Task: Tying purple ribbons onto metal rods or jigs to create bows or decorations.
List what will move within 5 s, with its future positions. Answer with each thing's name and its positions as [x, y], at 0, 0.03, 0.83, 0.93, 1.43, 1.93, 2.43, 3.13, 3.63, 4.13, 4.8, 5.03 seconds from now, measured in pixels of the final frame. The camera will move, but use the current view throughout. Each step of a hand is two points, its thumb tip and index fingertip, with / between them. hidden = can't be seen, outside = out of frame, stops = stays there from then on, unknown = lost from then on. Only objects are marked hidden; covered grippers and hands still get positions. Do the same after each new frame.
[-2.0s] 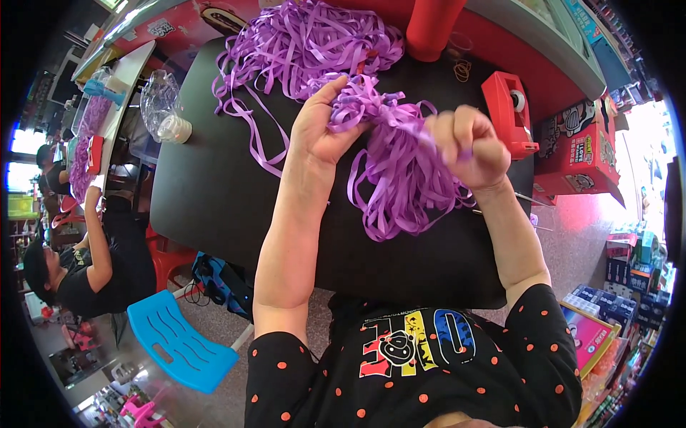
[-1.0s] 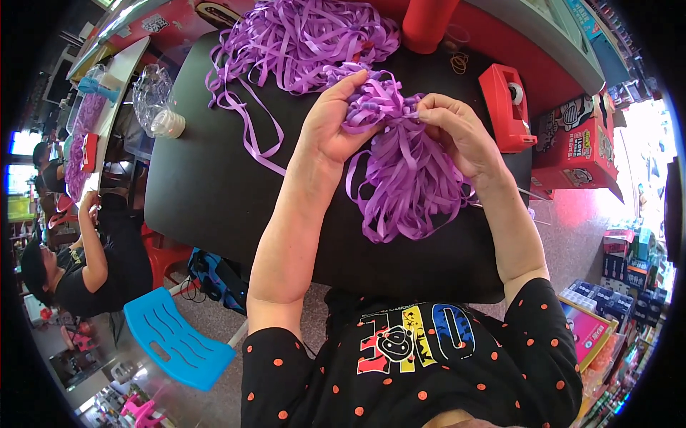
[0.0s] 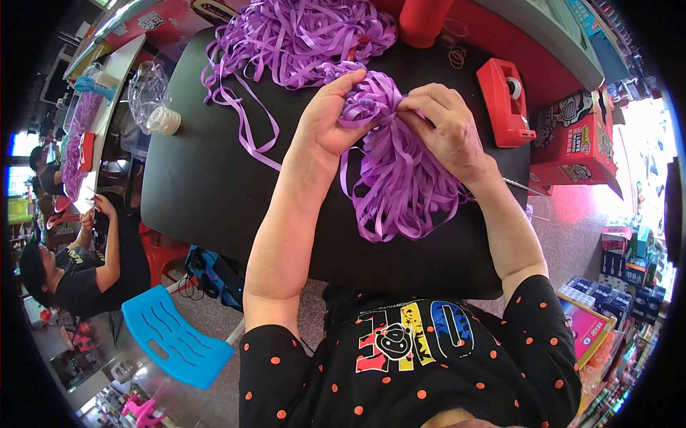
bundle of purple ribbons: [394, 160] [395, 161] [390, 150] [390, 148] [384, 147] [226, 156] [284, 145] [306, 132] stops
single purple ribbon: [397, 108] [397, 108] [412, 90] [413, 101] [459, 90] [468, 102] [479, 102] [601, 214] [598, 240] [560, 229] [543, 261] [535, 272]
left hand: [358, 70]/[371, 74] [359, 71]/[372, 74] [333, 57]/[354, 60] [328, 59]/[353, 61] [325, 57]/[346, 60] [124, 101]/[156, 70] [328, 83]/[307, 47] [552, 196]/[559, 173] [570, 261]/[570, 255] [573, 213]/[571, 220] [558, 244]/[560, 239] [552, 258]/[550, 256]
right hand: [405, 116]/[405, 104] [405, 115]/[405, 104] [446, 85]/[432, 81] [436, 93]/[415, 82] [514, 69]/[508, 71] [517, 64]/[513, 63] [518, 64]/[497, 62] [592, 203]/[585, 188] [599, 240]/[601, 224] [552, 251]/[556, 239] [535, 268]/[536, 256] [531, 274]/[531, 263]

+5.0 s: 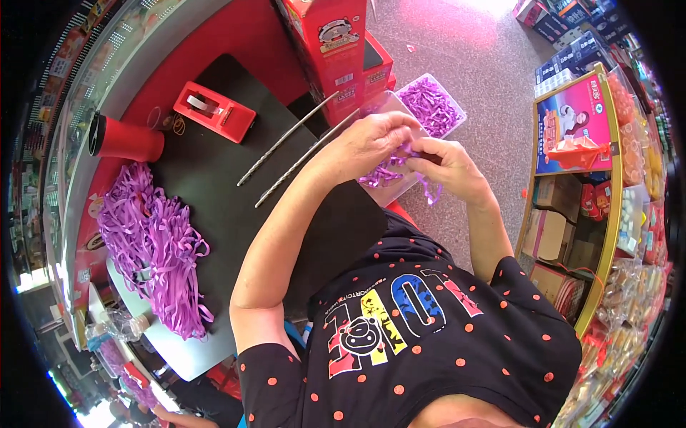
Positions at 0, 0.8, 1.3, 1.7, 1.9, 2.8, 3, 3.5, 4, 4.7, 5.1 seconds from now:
single purple ribbon: [413, 158] [369, 93] [321, 110] [322, 117] [322, 117] [329, 121] [333, 127] [334, 143] [334, 148] [343, 155] [360, 164]
left hand: [407, 130]/[414, 125] [360, 88]/[355, 86] [314, 100]/[311, 97] [314, 110]/[311, 106] stops
right hand: [411, 166]/[403, 154] [385, 99]/[379, 104] [330, 112]/[323, 120] [331, 118]/[325, 122] [332, 118]/[323, 124] [342, 129]/[339, 123] [351, 141]/[348, 136] [357, 152]/[356, 152] [348, 166]/[348, 164] [372, 191]/[368, 187] [411, 233]/[412, 226]

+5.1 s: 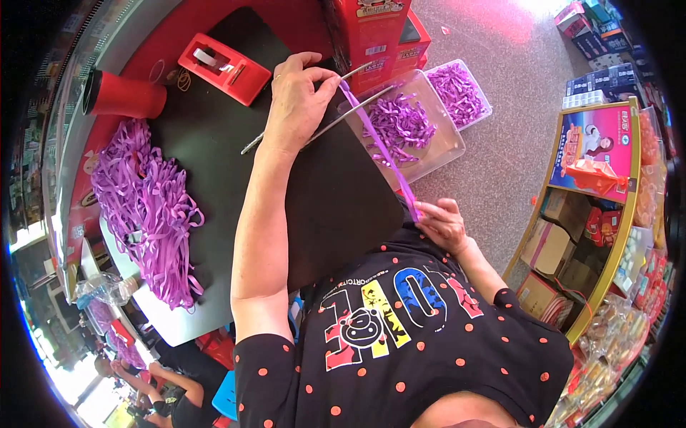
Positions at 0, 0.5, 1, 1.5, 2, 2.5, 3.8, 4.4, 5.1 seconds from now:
single purple ribbon: [379, 146] [394, 152] [425, 149] [319, 37] [330, 60] [368, 100] [344, 67] [359, 92] [353, 94]
left hand: [336, 79]/[332, 75] [340, 75]/[337, 69] [340, 74]/[340, 70] [343, 78]/[341, 74] [339, 93]/[339, 82] [337, 93]/[340, 82] [341, 88]/[341, 74] [335, 87]/[325, 69] [404, 146]/[418, 148]
right hand: [420, 225]/[422, 219] [442, 236]/[441, 223] [527, 289]/[544, 237] outside outside [376, 104]/[365, 98] outside [376, 61]/[356, 64] [379, 95]/[376, 87]

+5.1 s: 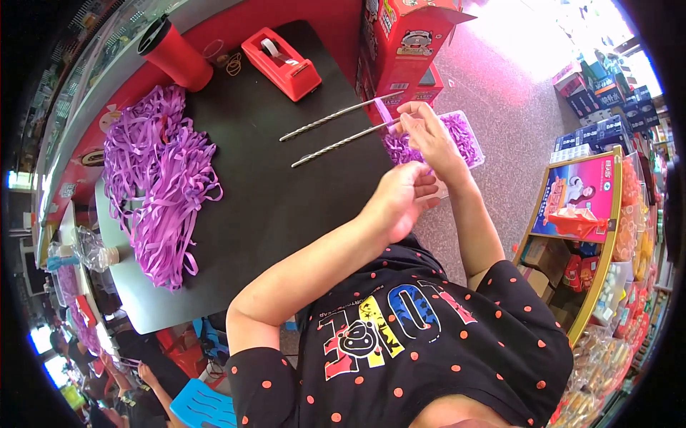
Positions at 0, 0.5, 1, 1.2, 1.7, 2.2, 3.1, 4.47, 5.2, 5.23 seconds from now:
piece of clear tape: hidden hidden hidden hidden [290, 53] [304, 57] [345, 81] [414, 115] [388, 111] [388, 111]
left hand: [421, 160]/[430, 165] [382, 122]/[411, 117] stops
right hand: [405, 117]/[401, 113] [411, 103]/[405, 107] [354, 50]/[356, 46] [300, 43]/[307, 49] [294, 52]/[305, 57] [314, 57]/[319, 64] [343, 76]/[351, 80] [429, 115]/[426, 117] [388, 110]/[395, 111] [388, 110]/[396, 111]

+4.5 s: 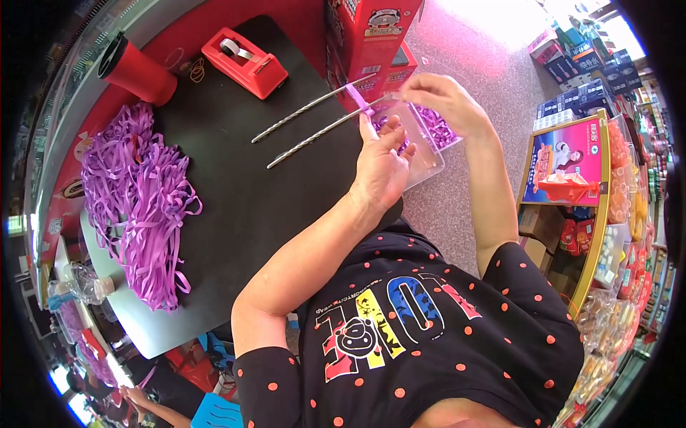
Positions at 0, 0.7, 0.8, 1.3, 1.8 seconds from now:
piece of clear tape: [390, 96] [362, 96] [363, 96] hidden hidden
right hand: [406, 95]/[403, 98] [362, 95]/[370, 95] [363, 95]/[371, 95] [375, 87]/[365, 95] [365, 101]/[341, 107]

